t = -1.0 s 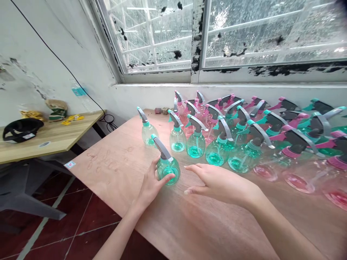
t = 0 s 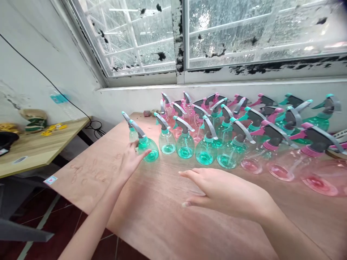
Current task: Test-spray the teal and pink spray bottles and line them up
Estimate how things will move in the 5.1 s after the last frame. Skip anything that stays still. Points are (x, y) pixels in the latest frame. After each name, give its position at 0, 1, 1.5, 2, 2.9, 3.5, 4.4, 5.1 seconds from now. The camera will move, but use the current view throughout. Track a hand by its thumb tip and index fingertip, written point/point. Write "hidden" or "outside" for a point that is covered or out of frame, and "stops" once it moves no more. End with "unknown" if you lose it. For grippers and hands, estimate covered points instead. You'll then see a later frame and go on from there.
teal spray bottle with grey handle: (146, 145) (150, 136) (151, 132) stops
pale teal spray bottle with grey handle: (167, 139) (167, 139) (167, 139) (175, 152) (196, 186) (233, 183) (256, 181) (256, 180)
left hand: (150, 150)/(141, 142) (154, 137)/(141, 130) (173, 135)/(160, 131) unknown
right hand: (187, 204)/(182, 179) (207, 248)/(198, 205) (221, 231)/(202, 207) (225, 197)/(210, 201) unknown

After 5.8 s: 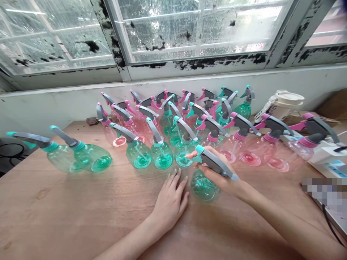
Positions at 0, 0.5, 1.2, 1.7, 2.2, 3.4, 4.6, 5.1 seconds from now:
right hand: (201, 168)/(192, 161) (200, 169)/(191, 160) (201, 170)/(190, 160) (201, 169)/(189, 160) (198, 171)/(191, 162) (195, 170)/(189, 161) (196, 170)/(190, 164) (194, 170)/(197, 172)

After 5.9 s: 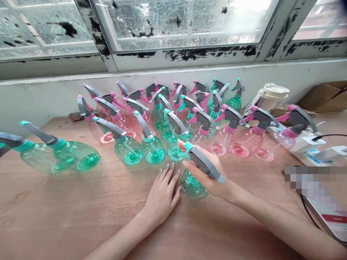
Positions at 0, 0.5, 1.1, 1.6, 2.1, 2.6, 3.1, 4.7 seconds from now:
pale teal spray bottle with grey handle: (196, 178) (196, 177) (196, 181) (197, 180) (195, 182) (195, 179) (194, 178) (136, 233)
left hand: (178, 187)/(181, 173) (178, 186)/(181, 173) (178, 187)/(181, 173) (178, 187)/(181, 173) (178, 187)/(182, 174) (178, 187)/(181, 173) (178, 187)/(181, 173) (153, 240)/(141, 197)
right hand: (186, 165)/(185, 162) (185, 164)/(182, 161) (188, 166)/(181, 154) (190, 167)/(189, 170) (183, 172)/(185, 171) (187, 166)/(186, 164) (187, 166)/(187, 167) (91, 247)/(105, 211)

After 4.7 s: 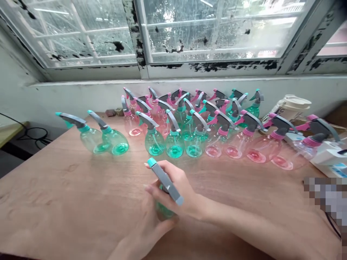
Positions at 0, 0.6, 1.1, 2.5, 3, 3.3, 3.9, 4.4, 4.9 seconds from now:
pale teal spray bottle with grey handle: (165, 198) (127, 170) (133, 145) (133, 138) stops
teal spray bottle with grey handle: (154, 139) (154, 139) (154, 139) (152, 149) (201, 182) (225, 185) (221, 173) stops
left hand: (175, 211)/(166, 176) (131, 178)/(117, 164) (137, 150)/(125, 140) (158, 149)/(144, 144) (206, 192)/(194, 175) (242, 205)/(221, 179) (199, 182)/(197, 166) stops
right hand: (144, 190)/(149, 172) (150, 199)/(153, 172) (178, 200)/(172, 189) (180, 198)/(176, 187) (208, 201)/(204, 152) (219, 174)/(219, 158) (215, 160)/(209, 149) (217, 156)/(220, 160) (222, 160)/(213, 153)

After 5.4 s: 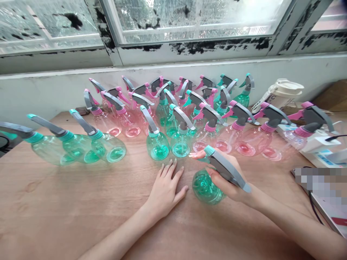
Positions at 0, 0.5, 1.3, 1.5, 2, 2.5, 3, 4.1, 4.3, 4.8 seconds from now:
teal spray bottle with grey handle: (209, 183) (213, 185) (209, 181) (210, 182) (209, 181) (209, 180) (209, 181) (210, 179) (211, 180) (215, 189)
left hand: (186, 187)/(184, 169) (188, 183)/(187, 168) (187, 183)/(187, 168) (187, 183)/(187, 169) (187, 184)/(186, 168) (187, 184)/(187, 168) (187, 184)/(187, 168) (188, 183)/(187, 168) (187, 183)/(187, 168) (193, 193)/(195, 180)
right hand: (208, 172)/(195, 160) (206, 167)/(204, 170) (205, 171)/(197, 150) (205, 168)/(200, 163) (206, 169)/(203, 147) (207, 168)/(200, 151) (205, 167)/(205, 167) (205, 166)/(199, 149) (206, 166)/(199, 150) (204, 176)/(204, 174)

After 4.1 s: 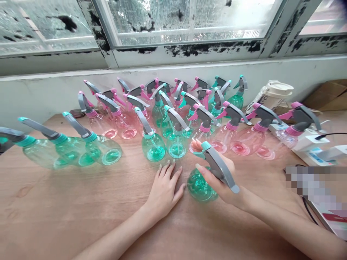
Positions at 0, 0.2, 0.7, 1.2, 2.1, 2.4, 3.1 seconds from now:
teal spray bottle with grey handle: (203, 180) (205, 181) (212, 191) (190, 215) (108, 178) (113, 167) (117, 155)
left hand: (184, 184)/(183, 169) (183, 184)/(183, 169) (188, 194)/(190, 181) (194, 220)/(183, 180) (130, 176)/(117, 157) (132, 167)/(117, 153) (131, 156)/(114, 144)
right hand: (199, 166)/(193, 150) (199, 167)/(193, 151) (197, 176)/(197, 174) (179, 184)/(174, 164) (98, 240)/(114, 213) (120, 229)/(133, 225) (143, 155)/(157, 140)

